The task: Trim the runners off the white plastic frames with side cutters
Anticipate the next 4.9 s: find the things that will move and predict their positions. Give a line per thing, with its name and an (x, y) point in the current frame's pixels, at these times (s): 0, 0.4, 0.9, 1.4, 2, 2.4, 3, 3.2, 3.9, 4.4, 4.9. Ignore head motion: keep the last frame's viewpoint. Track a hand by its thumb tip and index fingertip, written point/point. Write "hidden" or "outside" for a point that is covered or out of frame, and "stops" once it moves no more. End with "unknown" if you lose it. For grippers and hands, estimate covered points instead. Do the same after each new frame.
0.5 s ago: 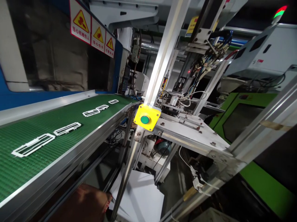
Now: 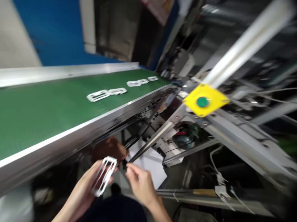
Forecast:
white plastic frame: hidden (95, 184) (67, 213) outside outside outside outside outside outside outside outside
right hand: (129, 174)/(125, 168) (106, 166)/(103, 167) (73, 186)/(77, 190) (54, 186)/(55, 200) (61, 189)/(60, 202) unknown

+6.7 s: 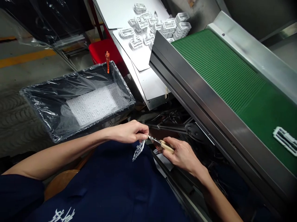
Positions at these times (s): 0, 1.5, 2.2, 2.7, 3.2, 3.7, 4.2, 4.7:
white plastic frame: (139, 150) (138, 140) (137, 129) (131, 117) (127, 114) (136, 125) (140, 133) (142, 134)
beige-handled side cutters: (160, 144) (160, 140) (153, 93) (151, 89) stops
small trimming knife: (167, 93) (167, 93) (167, 93) (163, 93) (159, 92) (145, 135) (144, 141) (145, 141)
left hand: (148, 138)/(144, 142) (146, 126)/(154, 135) (145, 135)/(147, 121) (137, 118)/(139, 113) (135, 112)/(134, 112) (145, 130)/(144, 121) (148, 139)/(148, 129) (151, 140)/(150, 131)
right hand: (166, 149)/(163, 147) (161, 144)/(162, 140) (150, 94)/(156, 94) (154, 82)/(157, 82) (155, 91)/(153, 93) (147, 134)/(143, 134) (148, 142)/(147, 147) (151, 143)/(148, 148)

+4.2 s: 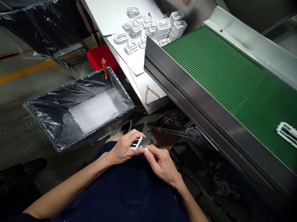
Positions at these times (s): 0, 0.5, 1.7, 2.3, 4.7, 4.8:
white plastic frame: (136, 144) (138, 145) (136, 145) (128, 138) hidden (157, 135)
white plastic frame: (288, 134) (288, 134) (288, 134) (288, 134) outside (214, 135)
small trimming knife: (144, 148) (146, 149) (144, 148) (155, 134) hidden hidden
left hand: (144, 150)/(145, 138) (147, 151)/(147, 140) (145, 149)/(144, 141) (125, 121)/(139, 130) unknown
right hand: (145, 153)/(144, 158) (148, 154)/(146, 158) (146, 153)/(146, 159) (156, 137)/(152, 139) outside (249, 132)/(240, 127)

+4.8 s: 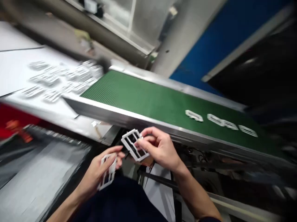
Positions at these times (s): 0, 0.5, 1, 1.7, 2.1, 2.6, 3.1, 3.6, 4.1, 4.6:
white plastic frame: (107, 171) (94, 187) (83, 186) (80, 190) (62, 204) (55, 210) (66, 210) (71, 213) (74, 214) (78, 213)
white plastic frame: (135, 145) (116, 172) (114, 176) (98, 206) (83, 220) (82, 217) (91, 216) (94, 220) outside outside
beige-handled side cutters: (98, 128) (98, 128) (98, 128) (98, 128) (95, 129) (102, 144) (112, 168) (115, 183) (117, 186) (116, 187)
left hand: (117, 158)/(119, 151) (108, 164)/(110, 163) (106, 165)/(106, 171) (94, 185)/(95, 189) (78, 199)/(78, 204) (78, 197)/(78, 201) (88, 192)/(87, 196) (93, 196)/(91, 202) (96, 198)/(94, 204) (99, 198)/(98, 203)
right hand: (143, 135)/(143, 132) (118, 167)/(117, 163) (116, 171)/(115, 168) (98, 194)/(95, 192) (92, 141)/(98, 126) unknown

